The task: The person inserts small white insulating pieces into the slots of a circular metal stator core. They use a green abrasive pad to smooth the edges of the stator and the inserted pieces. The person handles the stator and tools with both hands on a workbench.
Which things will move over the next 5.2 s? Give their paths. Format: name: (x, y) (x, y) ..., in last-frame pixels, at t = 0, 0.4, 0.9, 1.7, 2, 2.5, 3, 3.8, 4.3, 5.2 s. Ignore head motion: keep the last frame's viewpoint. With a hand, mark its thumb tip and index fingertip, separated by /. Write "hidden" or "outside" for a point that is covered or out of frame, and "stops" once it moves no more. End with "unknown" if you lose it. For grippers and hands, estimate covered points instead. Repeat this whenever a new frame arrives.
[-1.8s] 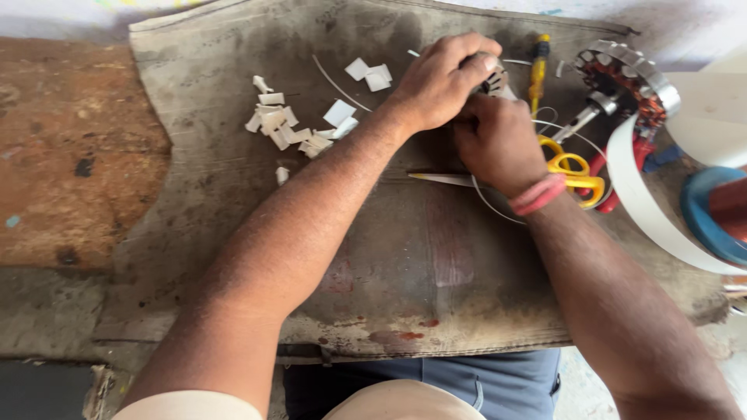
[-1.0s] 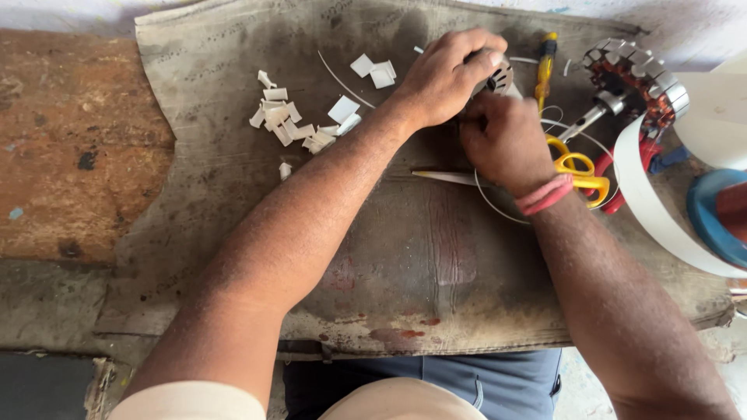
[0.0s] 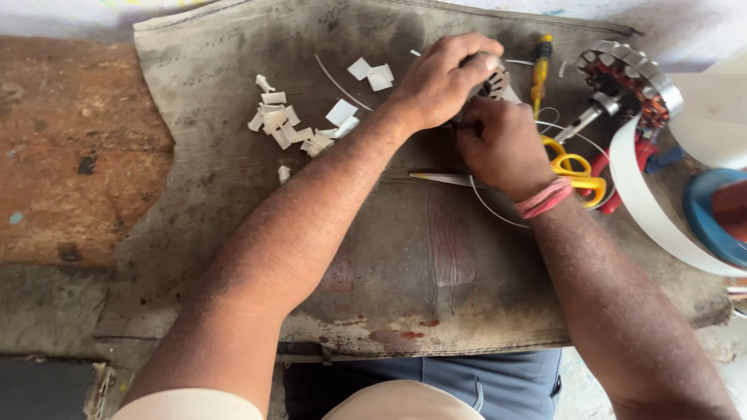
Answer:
slotted metal stator ring: (482, 86) (486, 81) (482, 81) (472, 90) (466, 86) (462, 84) (471, 86) (470, 82) (483, 83) (484, 84)
green abrasive pad: hidden hidden hidden (515, 116) (500, 114) (471, 105) (484, 122) hidden hidden hidden
left hand: (489, 57)/(495, 47) (489, 57)/(494, 46) (488, 60)/(496, 50) (485, 49)/(493, 37) (471, 44)/(478, 45) (472, 28)/(464, 61) (482, 38)/(481, 36) (476, 35)/(479, 35) (495, 55)/(497, 49) (491, 56)/(503, 51)
right hand: (459, 119)/(456, 113) (457, 115)/(452, 106) (457, 110)/(459, 104) (526, 121)/(531, 123) (508, 120)/(513, 112) (484, 115)/(488, 106) (479, 124)/(479, 118) (465, 133)/(472, 127) (456, 114)/(456, 110) (457, 117)/(457, 108)

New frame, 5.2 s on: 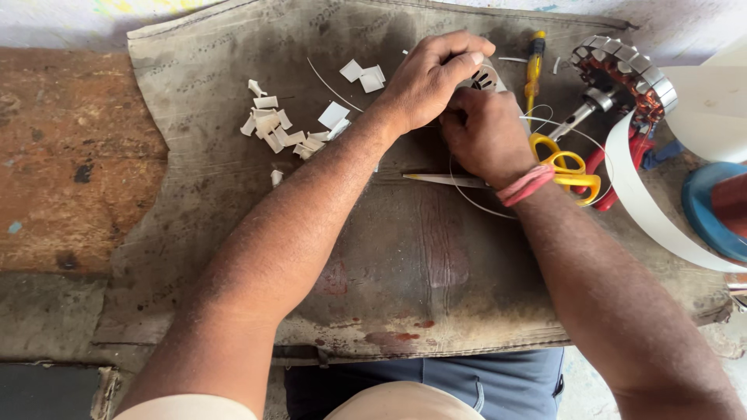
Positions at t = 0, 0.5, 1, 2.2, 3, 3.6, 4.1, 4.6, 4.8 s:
slotted metal stator ring: (476, 85) (478, 90) (475, 89) (478, 88) (478, 89) (477, 85) (480, 87) (463, 91) (455, 88)
green abrasive pad: hidden hidden hidden hidden hidden hidden hidden (574, 46) (524, 31)
left hand: (481, 58)/(495, 52) (480, 60)/(494, 51) (478, 60)/(492, 53) (482, 58)/(496, 49) (477, 60)/(493, 49) (479, 57)/(495, 49) (480, 55)/(494, 48) (482, 57)/(481, 57) (466, 22)/(454, 59)
right hand: (450, 119)/(449, 110) (447, 122)/(450, 118) (452, 117)/(453, 111) (453, 121)/(455, 118) (451, 121)/(452, 120) (453, 121)/(456, 118) (454, 124)/(461, 121) (581, 52)/(577, 55) (533, 25)/(533, 19)

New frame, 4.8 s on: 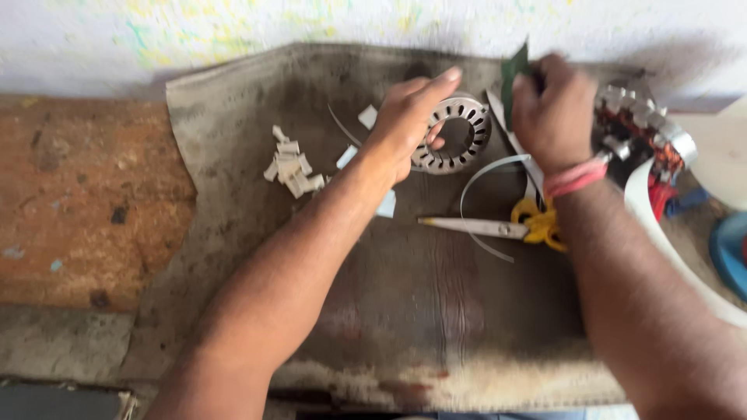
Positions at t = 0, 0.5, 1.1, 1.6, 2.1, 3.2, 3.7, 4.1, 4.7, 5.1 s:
slotted metal stator ring: (449, 133) (474, 119) (447, 127) (441, 128) (434, 129) (439, 131) stops
green abrasive pad: (515, 79) (519, 82) (523, 86) (474, 142) (471, 117) hidden hidden hidden hidden (515, 106)
left hand: (456, 75)/(448, 106) (436, 48)/(450, 74) (457, 90)/(447, 99) (445, 74)/(429, 104) (439, 81)/(426, 107) (450, 70)/(423, 75) (448, 74)/(431, 91) (449, 72)/(434, 83) (446, 79)/(431, 103) (446, 78)/(432, 104)
right hand: (523, 74)/(524, 69) (503, 105)/(508, 78) (516, 98)/(515, 93) (460, 151)/(486, 141) (453, 135)/(480, 137) (452, 138)/(479, 139) (454, 142)/(486, 142) (457, 132)/(487, 134) (457, 143)/(492, 147) (482, 110)/(510, 107)

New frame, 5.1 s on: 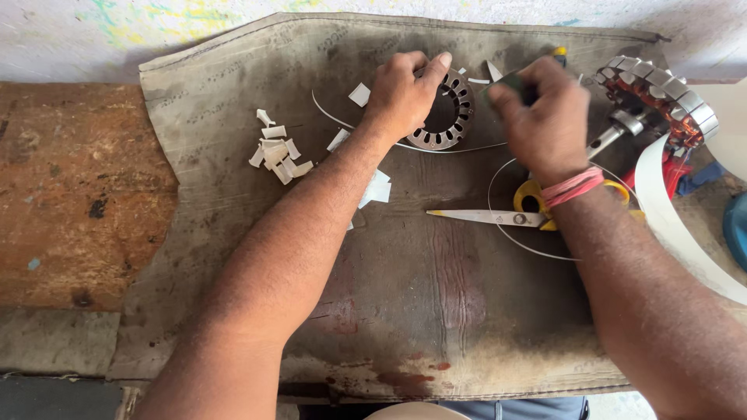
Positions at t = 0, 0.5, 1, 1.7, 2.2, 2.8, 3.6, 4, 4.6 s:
green abrasive pad: (517, 86) (468, 102) (465, 118) (470, 127) (474, 133) (475, 150) (471, 140) (470, 134) (468, 161)
left hand: (444, 57)/(428, 87) (451, 55)/(436, 77) (447, 58)/(432, 82) (447, 58)/(433, 79) (446, 59)/(432, 87) (450, 59)/(432, 85) (447, 65)/(430, 83) (446, 60)/(431, 86) (450, 59)/(429, 66)
right hand: (483, 92)/(512, 88) (456, 110)/(487, 113) (454, 116)/(484, 118) (454, 115)/(481, 119) (461, 101)/(486, 108) (460, 112)/(487, 117) (460, 100)/(490, 109) (458, 97)/(491, 109) (454, 116)/(481, 117)

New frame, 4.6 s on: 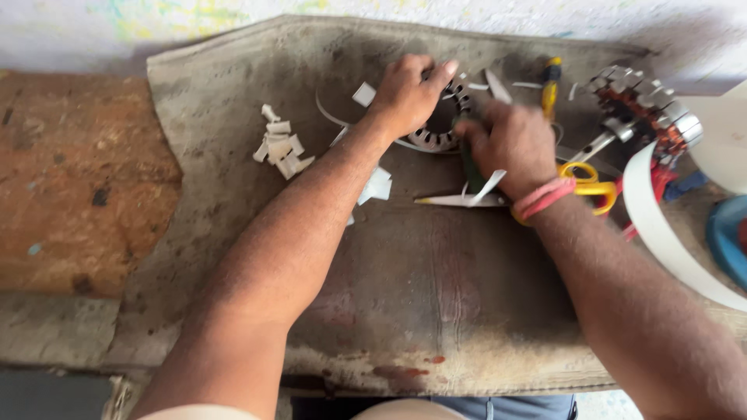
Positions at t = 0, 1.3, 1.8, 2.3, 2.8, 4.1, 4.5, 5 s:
slotted metal stator ring: (437, 114) (453, 92) (457, 93) (460, 94) (476, 100) (478, 98) (469, 94) (472, 98)
green abrasive pad: (470, 159) (535, 62) (471, 107) (470, 87) (502, 59) (511, 65) (488, 79) (505, 67)
left hand: (455, 61)/(434, 67) (454, 111)/(457, 29) (464, 133)/(454, 32) (482, 124)/(447, 49) (484, 135)/(468, 54) (480, 137)/(471, 59) (479, 120)/(454, 50) (479, 135)/(470, 56)
right hand: (458, 114)/(483, 116) (530, 61)/(537, 70) (464, 107)/(494, 110) (475, 77)/(505, 96) (487, 68)/(510, 93) (494, 66)/(522, 93) (482, 79)/(508, 100) (498, 63)/(521, 90)

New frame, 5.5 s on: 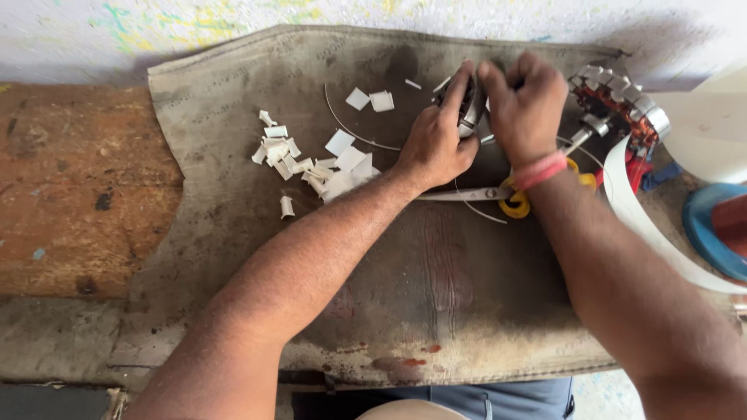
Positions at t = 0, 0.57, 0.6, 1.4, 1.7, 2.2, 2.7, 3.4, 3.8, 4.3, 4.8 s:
slotted metal stator ring: (466, 105) (460, 98) (462, 99) (453, 97) (459, 95) (462, 98) (464, 95) (463, 96) (458, 94) (472, 106) (470, 98)
green abrasive pad: (495, 72) (487, 80) (491, 72) hidden hidden hidden (493, 62) hidden hidden (496, 74) (517, 68)
left hand: (469, 136)/(460, 58) (463, 130)/(454, 56) (462, 131)/(455, 55) (471, 114)/(451, 45) (466, 124)/(458, 51) (465, 128)/(455, 56) (464, 119)/(455, 46) (464, 127)/(459, 55) (458, 125)/(457, 51) (479, 134)/(475, 55) (484, 136)/(473, 44)
right hand: (481, 68)/(506, 94) (477, 77)/(504, 100) (477, 72)/(505, 97) (465, 81)/(491, 96) (471, 68)/(498, 86) (479, 68)/(503, 88) (476, 62)/(501, 88) (473, 68)/(497, 94) (459, 82)/(491, 100) (485, 77)/(512, 102) (510, 60)/(524, 81)

